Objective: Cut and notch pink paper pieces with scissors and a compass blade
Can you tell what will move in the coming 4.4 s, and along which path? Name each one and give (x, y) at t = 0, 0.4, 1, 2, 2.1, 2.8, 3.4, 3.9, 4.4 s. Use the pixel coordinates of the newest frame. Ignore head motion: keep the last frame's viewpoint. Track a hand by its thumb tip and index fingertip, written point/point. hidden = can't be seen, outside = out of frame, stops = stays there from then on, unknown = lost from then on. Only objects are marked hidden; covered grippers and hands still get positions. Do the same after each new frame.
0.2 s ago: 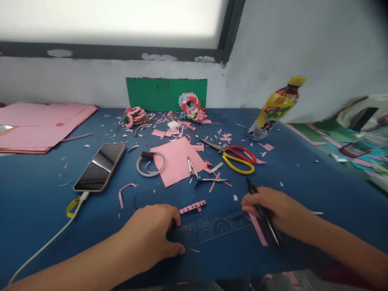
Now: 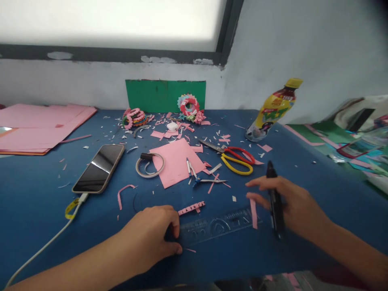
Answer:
black marker pen: (275, 200) (231, 225) (240, 204) (234, 211) (233, 211) (234, 217) (239, 202) (189, 186) (189, 186)
clear plastic stencil ruler: (215, 226) (211, 229) (215, 198) (215, 205) (213, 205) (213, 205) (212, 205) (223, 194) (222, 194)
left hand: (175, 244)/(176, 233) (171, 246)/(172, 236) (189, 225)/(196, 212) (198, 242)/(202, 221) (200, 241)/(204, 221) (199, 240)/(204, 220) (198, 246)/(205, 220) (201, 251)/(202, 223) (201, 253)/(202, 224)
right hand: (250, 198)/(253, 194) (219, 236)/(217, 221) (230, 203)/(226, 204) (226, 210)/(222, 213) (226, 210)/(222, 213) (227, 210)/(222, 215) (211, 196)/(198, 194) (169, 200)/(178, 208) (169, 200)/(178, 209)

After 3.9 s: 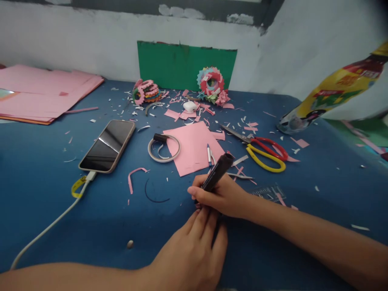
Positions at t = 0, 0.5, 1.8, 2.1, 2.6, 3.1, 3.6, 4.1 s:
black marker pen: (213, 178) (213, 179) (275, 154) (268, 159) (264, 167) (250, 172) (245, 199) (204, 167)
black marker cap: (160, 138) (160, 138) (159, 138) (180, 143) (189, 153) (191, 157) (204, 181) (178, 154)
left hand: (224, 255)/(224, 221) (224, 257)/(224, 223) (161, 143)/(167, 137) (182, 150)/(188, 139) (195, 145)/(195, 147) (190, 145)/(198, 148) (208, 165)/(207, 179) (186, 141)/(185, 154)
right hand: (189, 192)/(198, 202) (189, 193)/(197, 202) (258, 148)/(244, 153) (271, 158)/(260, 152) (268, 169)/(254, 163) (248, 177)/(236, 167) (241, 210)/(225, 204) (251, 241)/(226, 171)

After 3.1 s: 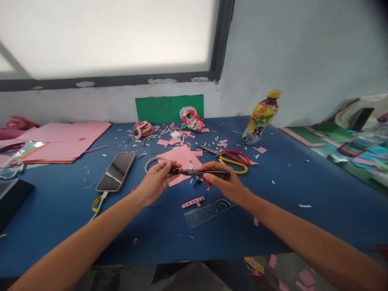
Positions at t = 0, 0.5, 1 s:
black marker pen: (205, 173) (204, 190) (183, 176)
black marker cap: (175, 171) (182, 183) (166, 170)
left hand: (171, 163)/(176, 164) (182, 173)/(184, 183) (169, 160)/(170, 169)
right hand: (203, 176)/(198, 171) (200, 195)/(190, 192) (210, 215)/(196, 176)

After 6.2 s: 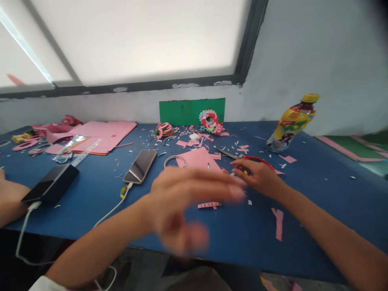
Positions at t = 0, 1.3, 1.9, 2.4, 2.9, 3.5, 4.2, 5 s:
pink paper strip with black marks: (209, 205) (184, 170) (164, 170) stops
square pink paper sheet: (198, 160) (198, 160) (198, 160) (198, 160) (198, 169) (196, 139) (191, 136) (198, 135)
red and yellow scissors: (240, 161) (261, 153) stops
metal drawing compass: hidden (217, 168) (245, 156) stops
right hand: (233, 171)/(230, 167) (213, 189)/(204, 184) (217, 179)/(206, 171) (218, 176)/(214, 163) (205, 166)/(200, 157) (230, 142)/(232, 128) (219, 195)/(204, 181) (249, 219)/(233, 212)

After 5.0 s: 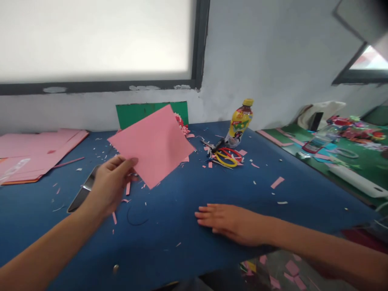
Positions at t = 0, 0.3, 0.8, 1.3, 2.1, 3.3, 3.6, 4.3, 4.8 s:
square pink paper sheet: (153, 145) (184, 167) (192, 202) (192, 202) (193, 198) (185, 205) (181, 192) (181, 193) (176, 189)
red and yellow scissors: (221, 154) (221, 154) (221, 154) (221, 154) (221, 154) (216, 148) (221, 152) (221, 138) (222, 142)
left hand: (141, 161)/(137, 162) (160, 179)/(161, 178) (172, 204)/(183, 201) (181, 218)/(183, 188) (173, 199)/(169, 181) (172, 187)/(170, 187) (170, 178)/(168, 180) (169, 177)/(172, 180) (163, 169)/(164, 178)
right hand: (217, 220)/(203, 216) (211, 164)/(218, 173) (196, 163)/(195, 167) (197, 162)/(191, 162) (191, 183)/(189, 170) (213, 149)/(212, 148) (224, 156)/(229, 155) (223, 142)/(225, 134) (215, 153)/(219, 150)

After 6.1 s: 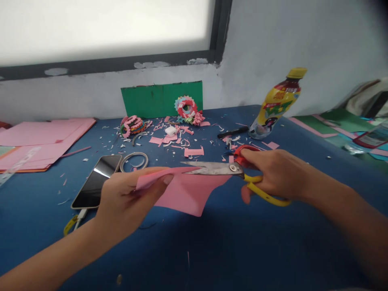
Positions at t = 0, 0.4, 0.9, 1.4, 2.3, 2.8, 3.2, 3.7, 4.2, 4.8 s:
square pink paper sheet: (185, 190) (189, 191) (190, 192) (192, 195) (194, 201) (195, 205) (195, 207) (196, 210) (197, 211) (199, 214)
red and yellow scissors: (238, 169) (239, 171) (241, 171) (238, 172) (236, 173) (236, 174) (235, 175) (235, 177) (235, 178) (234, 181)
left hand: (165, 178)/(175, 178) (168, 182)/(177, 185) (167, 182)/(172, 194) (168, 180)/(164, 203) (171, 185)/(161, 209) (171, 186)/(153, 214) (173, 188)/(158, 217) (175, 191)/(161, 218) (178, 194)/(160, 219) (179, 198)/(165, 221)
right hand: (234, 187)/(250, 171) (240, 183)/(252, 174) (239, 189)/(255, 174) (236, 185)/(250, 175) (243, 178)/(250, 178) (244, 177)/(250, 179) (243, 179)/(250, 182) (242, 180)/(252, 185) (242, 179)/(254, 184) (250, 176)/(257, 183)

